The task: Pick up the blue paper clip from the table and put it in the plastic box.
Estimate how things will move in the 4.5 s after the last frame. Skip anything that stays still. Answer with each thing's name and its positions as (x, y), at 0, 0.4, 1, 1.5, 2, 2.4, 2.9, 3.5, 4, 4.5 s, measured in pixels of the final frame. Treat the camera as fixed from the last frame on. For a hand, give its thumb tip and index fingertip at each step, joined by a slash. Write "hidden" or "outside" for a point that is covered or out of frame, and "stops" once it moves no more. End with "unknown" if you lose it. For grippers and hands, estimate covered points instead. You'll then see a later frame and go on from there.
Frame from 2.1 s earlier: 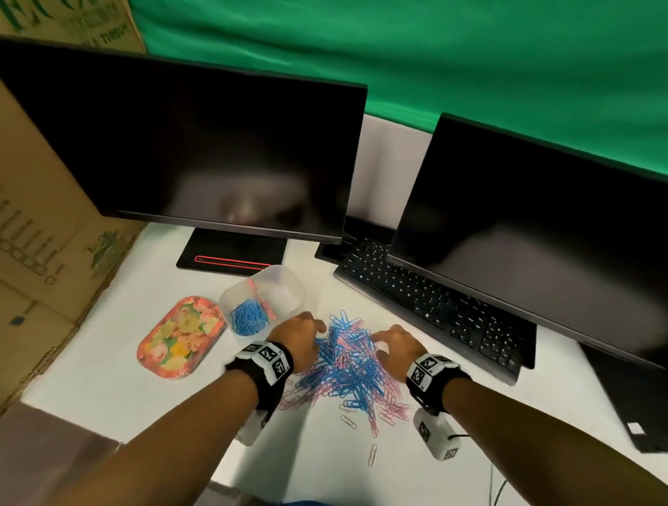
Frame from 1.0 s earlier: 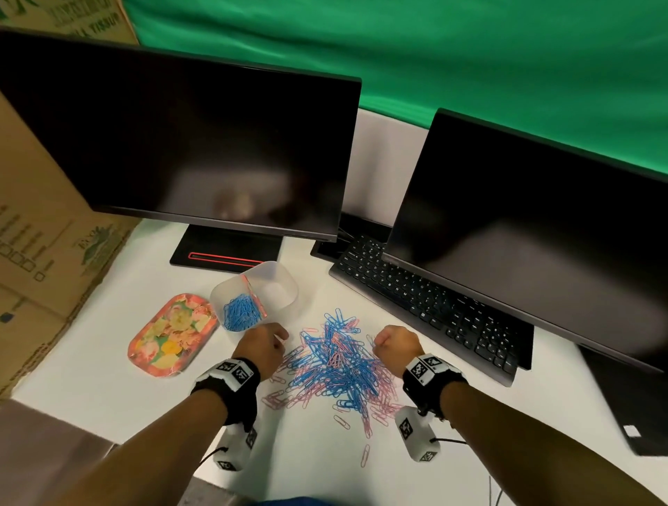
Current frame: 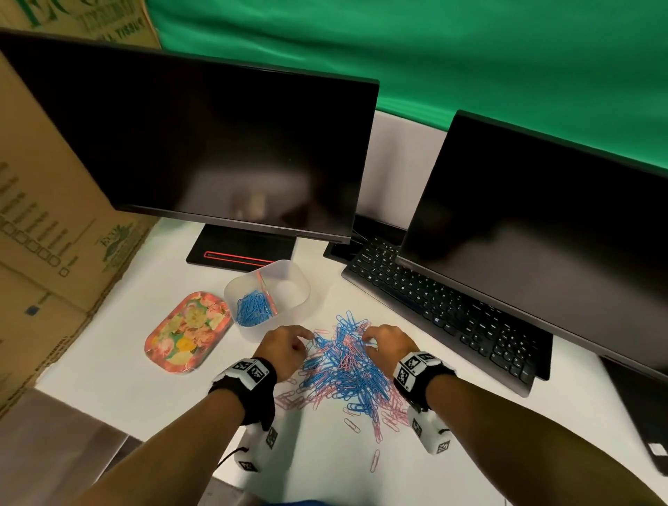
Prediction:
bunch of blue paper clips: (391, 341) (389, 334) (393, 359) (369, 350) (344, 341) (324, 333) (265, 297) (250, 298) hidden hidden
left hand: (297, 346)/(315, 342) (296, 348)/(306, 342) (313, 370)/(312, 364) (306, 368)/(307, 367) (302, 368)/(305, 362) (306, 356)/(306, 358) (253, 315)/(259, 320) (244, 301)/(239, 309) (274, 312)/(280, 312) (311, 364)/(311, 364)
right hand: (367, 344)/(364, 337) (374, 338)/(372, 340) (383, 338)/(386, 350) (368, 350)/(373, 360) (336, 349)/(341, 356) (304, 337)/(306, 340) (279, 282)/(276, 285) (254, 291)/(253, 286) (328, 307)/(316, 315) (362, 401)/(375, 405)

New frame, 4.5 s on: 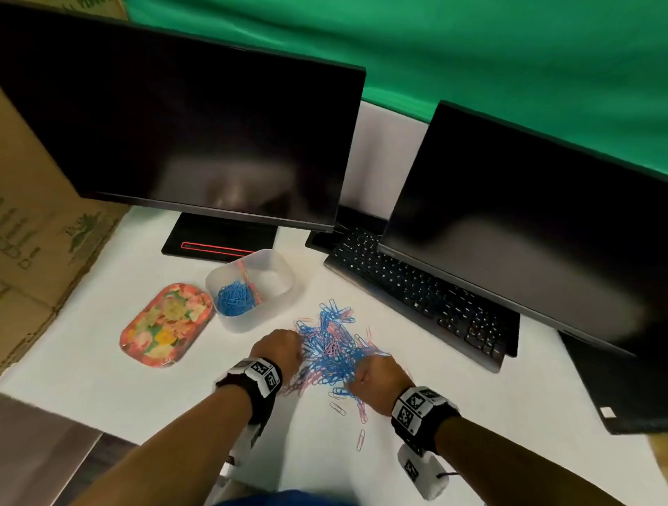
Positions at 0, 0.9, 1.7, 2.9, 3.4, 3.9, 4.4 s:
bunch of blue paper clips: hidden hidden hidden (359, 276) (247, 284) (242, 294) hidden
left hand: (296, 352)/(296, 352) (303, 340)/(314, 342) (341, 344)/(345, 349) (345, 314)/(353, 314) (249, 266)/(258, 267) (248, 271)/(240, 274) (303, 360)/(304, 357)
right hand: (347, 385)/(360, 388) (369, 356)/(367, 359) (384, 341)/(377, 347) (379, 269)/(376, 269) (276, 280)/(269, 263) (362, 323)/(356, 317) (330, 365)/(336, 362)

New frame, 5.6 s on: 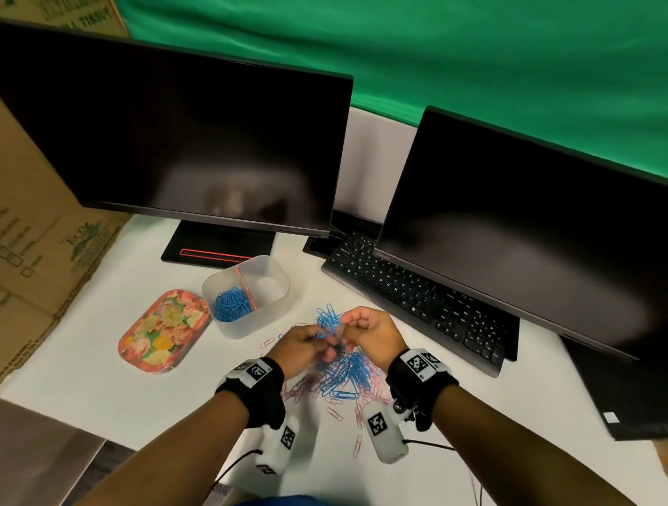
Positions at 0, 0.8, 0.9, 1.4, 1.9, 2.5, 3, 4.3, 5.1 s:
bunch of blue paper clips: (322, 337) (327, 351) (327, 351) hidden hidden hidden (311, 353) hidden hidden
left hand: (325, 346)/(336, 347) (342, 347)/(328, 363) (333, 351)/(333, 367) (330, 369)/(334, 370) (320, 353)/(323, 343) (328, 368)/(329, 374) (332, 362)/(334, 360) (212, 281)/(217, 286) (255, 359)/(254, 359)
right hand: (343, 335)/(341, 327) (357, 374)/(364, 372) (357, 372)/(363, 372) (370, 362)/(366, 362) (372, 356)/(371, 353) (372, 357)/(369, 352) (362, 358)/(356, 352) (259, 289)/(246, 281) (356, 354)/(347, 359)

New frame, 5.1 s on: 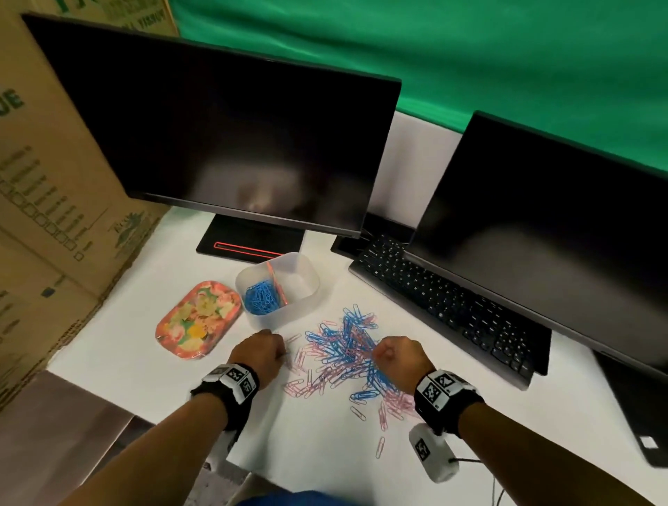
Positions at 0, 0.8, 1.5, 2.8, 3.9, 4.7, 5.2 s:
bunch of blue paper clips: hidden (309, 354) (303, 351) (270, 288) hidden hidden hidden
left hand: (282, 353)/(281, 353) (316, 361)/(318, 363) (309, 362)/(315, 359) (269, 274)/(269, 273) (323, 352)/(333, 351) (334, 357)/(342, 356) (332, 370)/(335, 372)
right hand: (383, 356)/(373, 360) (367, 386)/(365, 386) (368, 364)/(370, 362) (401, 346)/(390, 347) (412, 369)/(410, 360) (415, 362)/(410, 356) (400, 353)/(401, 352)

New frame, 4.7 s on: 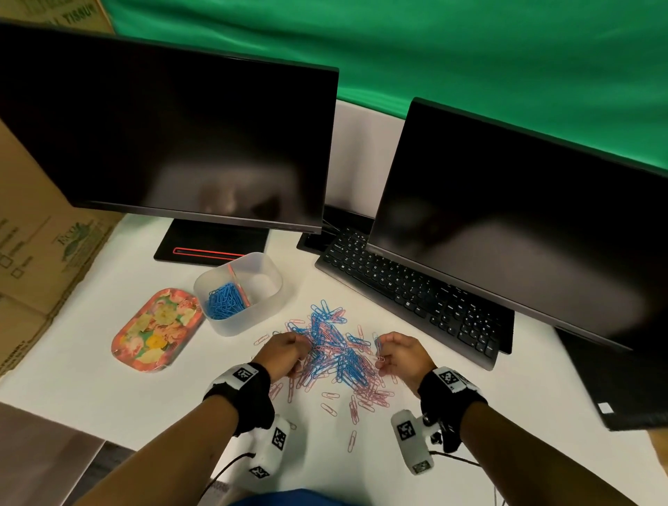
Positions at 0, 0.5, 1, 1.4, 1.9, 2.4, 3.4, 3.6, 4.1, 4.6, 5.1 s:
bunch of blue paper clips: hidden hidden (321, 332) (315, 332) hidden hidden hidden hidden hidden (283, 331) (221, 291)
bunch of blue paper clips: hidden hidden hidden hidden hidden hidden hidden hidden hidden (332, 341) (225, 291)
left hand: (301, 355)/(309, 354) (301, 368)/(303, 370) (345, 329)/(346, 334) (341, 331)/(338, 333) (309, 315)/(305, 325) (300, 325)/(293, 330) (330, 362)/(327, 362) (319, 355)/(322, 357) (307, 349)/(313, 336) (276, 319)/(277, 322) (212, 285)/(217, 284)
right hand: (383, 353)/(377, 347) (366, 346)/(367, 345) (354, 344)/(351, 345) (339, 352)/(341, 356) (359, 389)/(357, 389) (354, 366)/(358, 366) (365, 359)/(355, 364) (349, 371)/(350, 367) (358, 354)/(354, 360) (321, 325)/(323, 325) (237, 286)/(226, 287)

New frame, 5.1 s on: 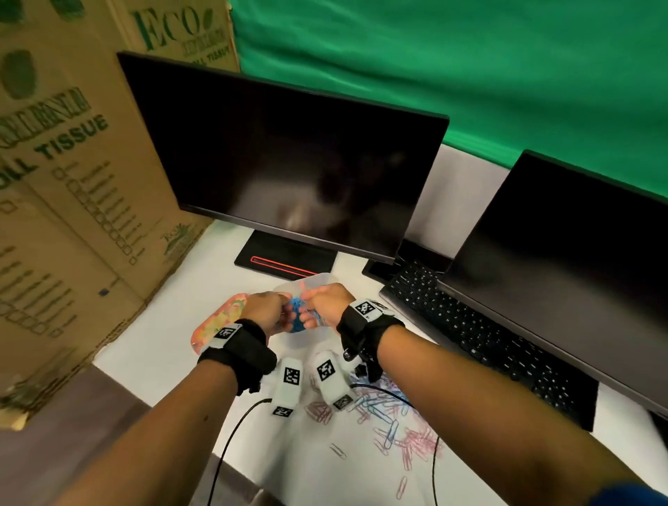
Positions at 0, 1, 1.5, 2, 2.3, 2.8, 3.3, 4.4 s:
left hand: (288, 298)/(294, 299) (355, 391)/(353, 396) (343, 390)/(349, 383) (347, 398)/(353, 393) (351, 394)/(350, 392) (352, 380)/(364, 366) (367, 387)/(371, 385) (369, 362)/(373, 371)
right hand: (311, 303)/(303, 304) (402, 425)/(391, 422) (393, 421)/(389, 427) (400, 410)/(390, 402) (382, 413)/(380, 409) (387, 415)/(376, 407) (392, 420)/(376, 404) (424, 388)/(424, 390)

